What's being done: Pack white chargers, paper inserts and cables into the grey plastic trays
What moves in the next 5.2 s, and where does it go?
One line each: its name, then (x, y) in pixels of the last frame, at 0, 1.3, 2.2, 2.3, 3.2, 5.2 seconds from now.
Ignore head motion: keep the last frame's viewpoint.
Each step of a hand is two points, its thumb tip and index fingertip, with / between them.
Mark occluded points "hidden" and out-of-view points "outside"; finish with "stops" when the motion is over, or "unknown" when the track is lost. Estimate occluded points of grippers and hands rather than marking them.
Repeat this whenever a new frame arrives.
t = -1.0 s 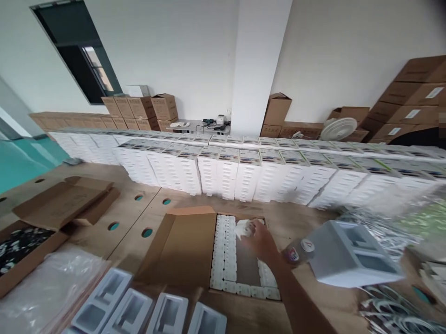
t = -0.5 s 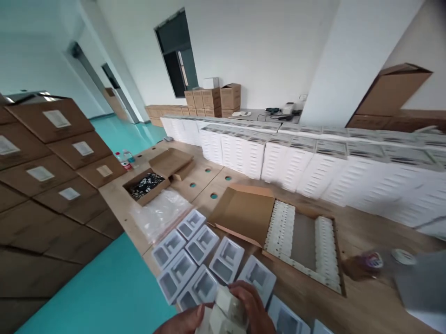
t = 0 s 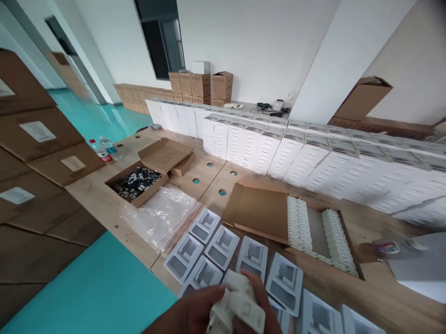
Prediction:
bunch of white chargers: (236, 306) (156, 251) (151, 241) (151, 237) (174, 245) (209, 289)
right hand: (237, 317)/(244, 274) (168, 240)/(172, 239) (205, 219)/(203, 213) (200, 217)/(199, 215) (187, 249)/(194, 242) (200, 313)/(210, 287)

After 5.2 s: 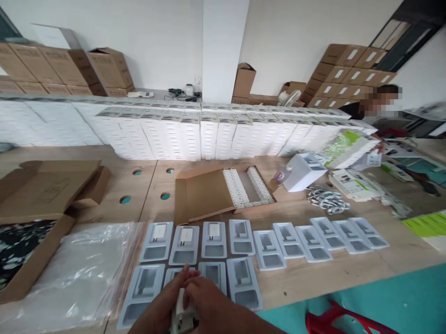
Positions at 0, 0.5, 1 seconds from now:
bunch of white chargers: (183, 312) (224, 292) (231, 269)
left hand: (191, 266)/(200, 274) (224, 249)/(236, 256) (232, 261)/(238, 263)
right hand: outside/(184, 308) (224, 308)/(229, 283) (250, 237)/(247, 232)

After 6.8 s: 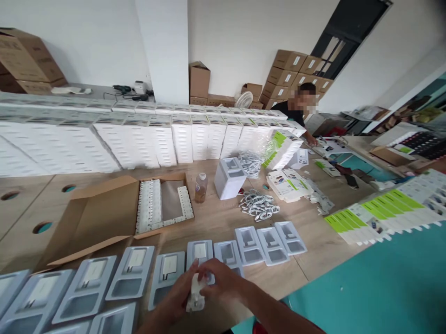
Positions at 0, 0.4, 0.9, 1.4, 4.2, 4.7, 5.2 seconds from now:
bunch of white chargers: (197, 293) (224, 300) (230, 295) hidden hidden hidden hidden
white charger: hidden (233, 252) (221, 251) stops
white charger: hidden hidden hidden (257, 236) hidden hidden (246, 242)
bunch of white chargers: hidden hidden hidden hidden (181, 199) (149, 216) (153, 295)
right hand: (203, 292)/(200, 278) (233, 259)/(230, 245) (234, 276)/(230, 267) (258, 240)/(253, 234) (184, 203)/(178, 194) (154, 218)/(145, 205) (151, 296)/(150, 286)

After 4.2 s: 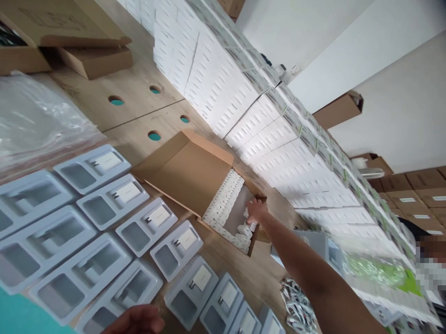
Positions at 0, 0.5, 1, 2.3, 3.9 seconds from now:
bunch of white chargers: (249, 215) (240, 226) outside outside outside
right hand: (250, 223)/(248, 206) (241, 234)/(244, 211) outside outside outside

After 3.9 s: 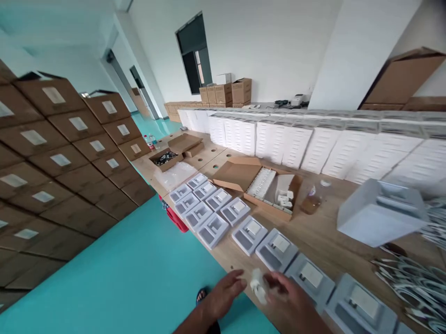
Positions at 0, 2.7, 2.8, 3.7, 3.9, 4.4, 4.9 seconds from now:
bunch of white chargers: (285, 199) (266, 173) (244, 176) (177, 212) (178, 214) (169, 195) (167, 202)
right hand: (264, 290)/(260, 277) (271, 182)/(270, 173) (251, 183)/(251, 173) (196, 205)/(197, 202) (198, 207)/(199, 205) (174, 198)/(176, 194) (185, 197)/(186, 193)

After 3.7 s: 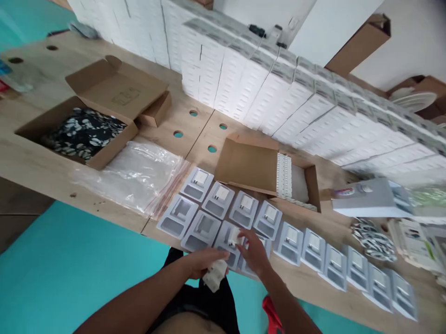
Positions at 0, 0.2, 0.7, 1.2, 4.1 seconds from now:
bunch of white chargers: (215, 274) (216, 274) (207, 274) (184, 265) hidden
left hand: (229, 251)/(228, 264) (231, 253)/(227, 265) (219, 246)/(221, 253) (191, 255)/(196, 244) unknown
right hand: (240, 246)/(238, 240) (235, 242)/(234, 238) (218, 271)/(217, 260) (206, 233)/(204, 227) unknown

